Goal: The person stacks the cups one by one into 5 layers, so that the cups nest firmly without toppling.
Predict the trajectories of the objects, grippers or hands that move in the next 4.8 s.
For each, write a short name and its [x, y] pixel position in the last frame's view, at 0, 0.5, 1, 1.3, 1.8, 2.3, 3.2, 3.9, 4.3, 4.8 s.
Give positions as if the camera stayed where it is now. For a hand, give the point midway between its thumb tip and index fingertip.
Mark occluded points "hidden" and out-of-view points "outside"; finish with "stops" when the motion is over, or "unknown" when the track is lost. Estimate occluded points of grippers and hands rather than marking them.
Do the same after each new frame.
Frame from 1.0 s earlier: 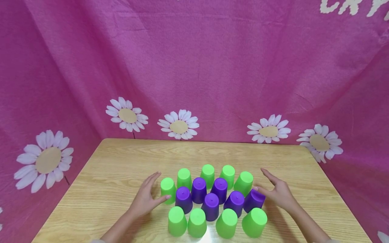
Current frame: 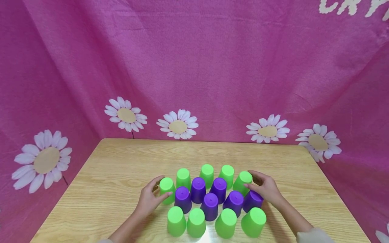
green plastic cup: [167, 189] [167, 189] [165, 185] [164, 180] [165, 173] [169, 168] [181, 161] [184, 159] stops
green plastic cup: [243, 183] [243, 182] [243, 182] [243, 183] [243, 183] [243, 183] [243, 182] [243, 182] [244, 181] [248, 173]
left hand: [171, 181] [172, 181] [169, 176] [167, 172] [168, 164] [173, 160] [184, 153] [188, 152] [188, 152] [183, 153]
right hand: [247, 174] [245, 174] [245, 174] [245, 174] [245, 175] [245, 174] [245, 174] [245, 174] [246, 173] [251, 164]

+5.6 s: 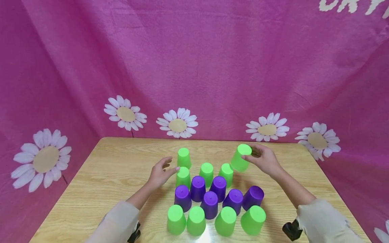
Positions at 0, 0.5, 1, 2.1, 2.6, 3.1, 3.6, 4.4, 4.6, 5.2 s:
green plastic cup: [241, 157] [231, 152] [220, 147] [205, 150] [200, 156] [199, 158] stops
green plastic cup: [184, 177] [184, 177] [184, 177] [184, 177] [184, 177] [184, 176] [184, 177] [184, 172] [184, 171] [184, 164]
left hand: [178, 160] [182, 169] [187, 171] [187, 171] [187, 171] [188, 171] [187, 171] [187, 165] [187, 163] [187, 155]
right hand: [244, 149] [234, 145] [225, 141] [207, 144] [203, 150] [202, 152] [204, 150] [213, 153] [217, 155] [226, 160]

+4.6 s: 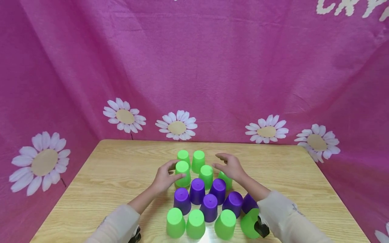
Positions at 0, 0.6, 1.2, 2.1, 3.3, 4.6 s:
green plastic cup: [183, 173] [183, 166] [189, 155] [204, 148] [213, 153] [216, 160]
left hand: [187, 165] [186, 157] [191, 147] [206, 140] [215, 147] [218, 154]
right hand: [216, 158] [225, 163] [227, 167] [228, 169] stops

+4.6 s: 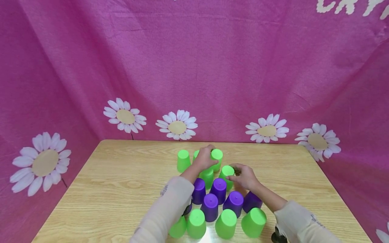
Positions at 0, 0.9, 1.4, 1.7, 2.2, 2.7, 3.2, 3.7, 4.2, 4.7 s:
green plastic cup: [227, 176] [227, 176] [227, 176] [227, 176] [229, 171] [231, 164] [230, 163] stops
left hand: [219, 154] [217, 156] [214, 157] [214, 152] [211, 145] [203, 149] [193, 158] [187, 166] [185, 173] [182, 180]
right hand: [228, 170] [229, 170] [229, 170] [229, 170] [230, 163] [234, 157] stops

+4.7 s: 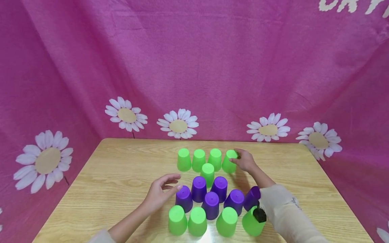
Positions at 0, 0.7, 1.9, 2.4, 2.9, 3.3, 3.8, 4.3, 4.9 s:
green plastic cup: [207, 173] [207, 173] [207, 173] [207, 173] [207, 173] [207, 174] [207, 173] [210, 169] [220, 166]
green plastic cup: [177, 220] [177, 220] [177, 220] [177, 220] [178, 220] [176, 220] [172, 219] [168, 216] [165, 210]
left hand: [184, 178] [178, 192] [181, 209] [182, 210] [182, 210] [181, 210] [178, 208] [175, 205] [171, 199]
right hand: [234, 153] [238, 150] [224, 160] [216, 164] [212, 167] [210, 168] [211, 166] [215, 160] [224, 158]

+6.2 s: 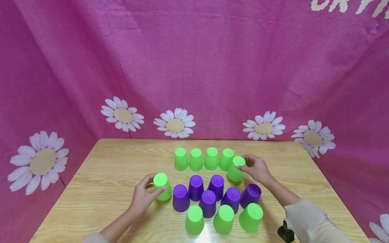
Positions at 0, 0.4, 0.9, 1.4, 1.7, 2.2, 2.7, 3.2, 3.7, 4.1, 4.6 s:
green plastic cup: [236, 168] [239, 167] [240, 165] [243, 163] stops
green plastic cup: [162, 186] [165, 183] [167, 176] [169, 171] [170, 170] [174, 167] [176, 160] [180, 153] [184, 151] [186, 147] [186, 145]
left hand: [166, 178] [169, 173] [171, 168] [172, 163] [174, 162] [177, 159] [179, 152] [183, 146] [187, 143] [188, 140] [188, 137]
right hand: [240, 160] [242, 160] [244, 158] [246, 156] [245, 155] [247, 154] [252, 154] [254, 156] [255, 163] [258, 173] [261, 190]

